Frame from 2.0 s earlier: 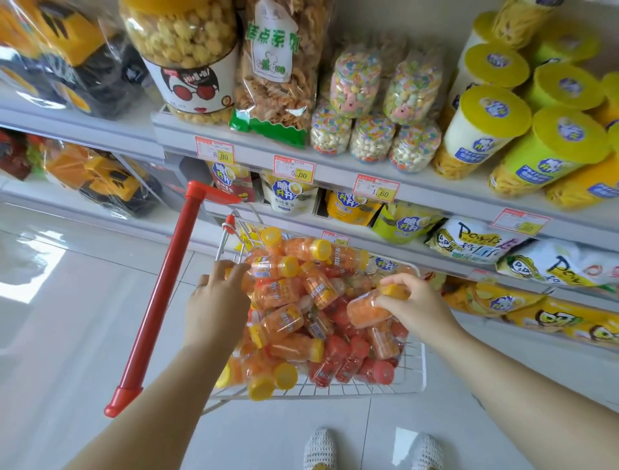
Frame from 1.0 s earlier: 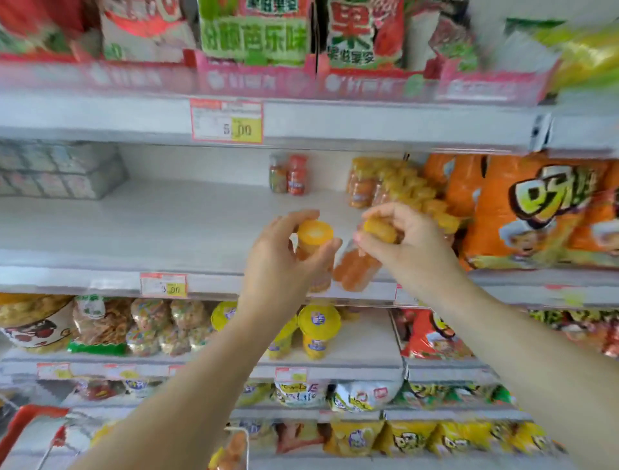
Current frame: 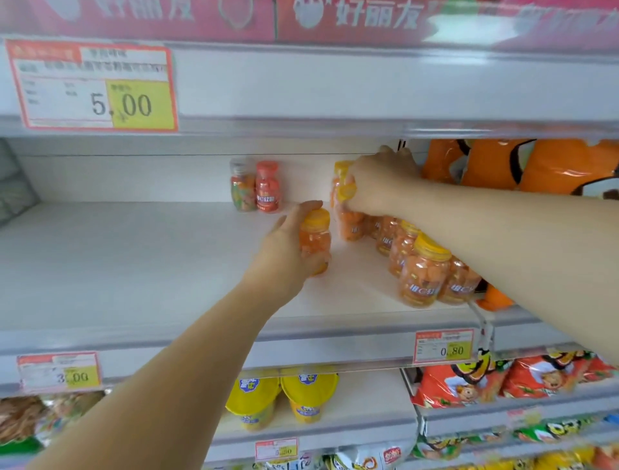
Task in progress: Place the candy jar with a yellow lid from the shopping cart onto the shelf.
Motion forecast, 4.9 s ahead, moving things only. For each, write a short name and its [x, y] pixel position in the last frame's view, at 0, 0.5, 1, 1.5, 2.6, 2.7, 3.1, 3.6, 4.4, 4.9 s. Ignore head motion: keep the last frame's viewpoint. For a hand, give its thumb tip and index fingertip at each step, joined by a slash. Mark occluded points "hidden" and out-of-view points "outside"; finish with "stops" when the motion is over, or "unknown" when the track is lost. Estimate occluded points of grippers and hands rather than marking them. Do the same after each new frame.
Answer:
orange candy jar with yellow lid: [314, 240] [317, 239] [359, 235] [366, 224] hidden hidden hidden hidden hidden hidden
left hand: [325, 252]/[321, 205] [325, 258]/[322, 203] [369, 266]/[338, 200] [360, 267]/[348, 231] outside outside outside outside outside outside
right hand: [341, 205]/[353, 189] [352, 201]/[356, 181] [340, 233]/[338, 209] [359, 225]/[353, 208] outside outside outside outside outside outside

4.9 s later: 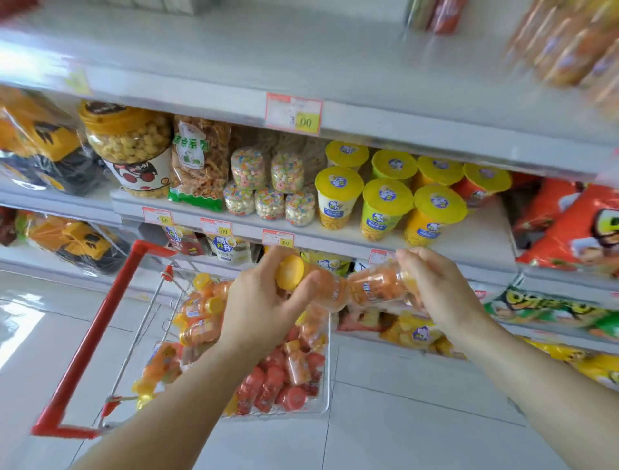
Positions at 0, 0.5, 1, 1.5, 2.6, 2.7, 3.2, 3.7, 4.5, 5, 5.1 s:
orange candy jar with yellow lid: [382, 284] outside outside outside hidden hidden hidden hidden hidden hidden hidden
orange candy jar with yellow lid: [314, 283] [595, 79] [553, 48] [555, 66] [594, 84] [591, 84] [609, 75] outside stops
orange candy jar with yellow lid: [201, 330] hidden hidden hidden hidden hidden hidden hidden [215, 325] [219, 328] [220, 328]
left hand: [317, 278]/[299, 274] outside/[570, 45] [585, 31]/[550, 4] [579, 64]/[572, 4] [595, 112]/[595, 42] [594, 112]/[593, 44] [613, 98]/[590, 35] [424, 274]/[442, 261] [207, 347]/[214, 319] [206, 342]/[205, 308] [203, 341]/[205, 311]
right hand: [396, 252]/[398, 277] outside [605, 13]/outside [603, 28]/[613, 9] outside outside outside [501, 276]/[480, 269] [284, 350]/[291, 330] [233, 335]/[253, 316] [235, 332]/[253, 319]

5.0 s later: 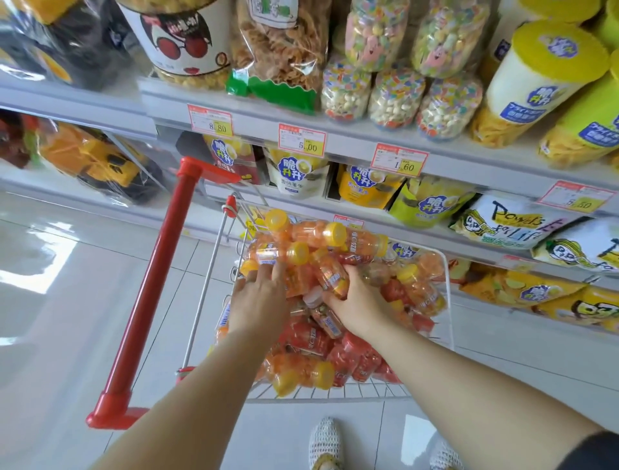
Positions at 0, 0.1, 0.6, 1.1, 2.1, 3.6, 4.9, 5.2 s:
orange candy jar with yellow lid: [330, 272] [330, 272] [396, 294] hidden hidden hidden hidden hidden
orange candy jar with yellow lid: [296, 281] [296, 280] [347, 305] hidden hidden outside hidden hidden
left hand: [284, 298]/[279, 256] [279, 297]/[278, 259] [349, 316]/[320, 275] unknown
right hand: [320, 293]/[339, 268] [322, 290]/[339, 272] [387, 326]/[390, 301] unknown

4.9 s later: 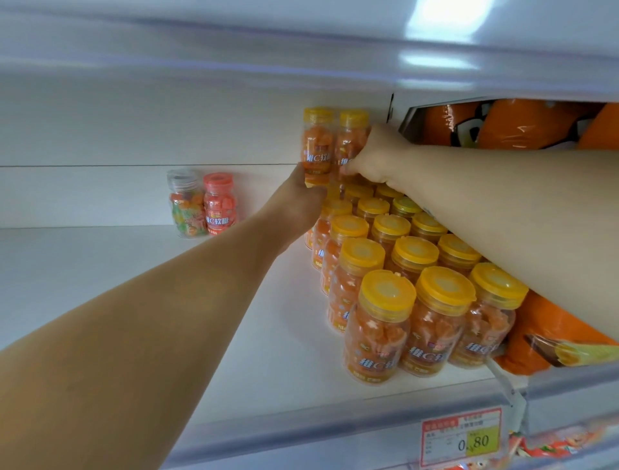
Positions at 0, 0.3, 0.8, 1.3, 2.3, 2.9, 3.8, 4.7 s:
orange candy jar with yellow lid: hidden hidden hidden hidden outside outside hidden [406, 141]
left hand: [323, 192]/[333, 165] [325, 192]/[338, 167] [337, 187]/[347, 166] [329, 187]/[319, 162] outside outside outside [336, 195]/[350, 176]
right hand: [334, 173]/[353, 155] [335, 168]/[355, 149] [342, 169]/[357, 152] [346, 179]/[363, 156] outside outside unknown

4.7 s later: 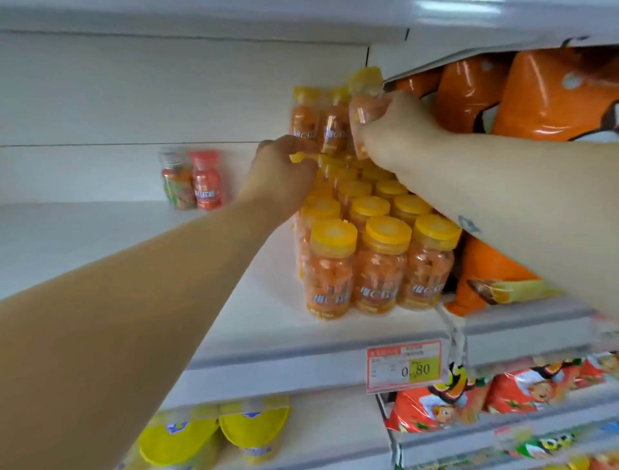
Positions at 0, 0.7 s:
left hand: [306, 164]/[320, 146] [322, 153]/[320, 133]
right hand: [355, 124]/[373, 103] [347, 126]/[373, 119]

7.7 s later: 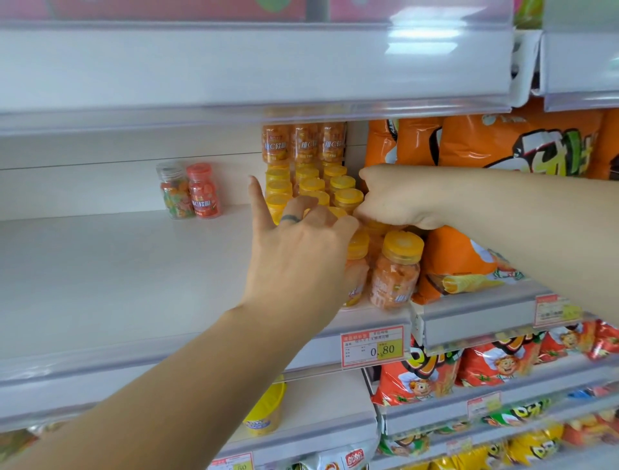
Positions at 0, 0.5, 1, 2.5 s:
orange candy jar with yellow lid: [396, 269] [396, 269] [382, 267] [344, 307]
orange candy jar with yellow lid: [354, 266] [335, 268] [334, 267] [301, 300]
left hand: [354, 268]/[344, 240] [341, 259]/[339, 225] [339, 278]/[333, 215] [178, 411]/[193, 342]

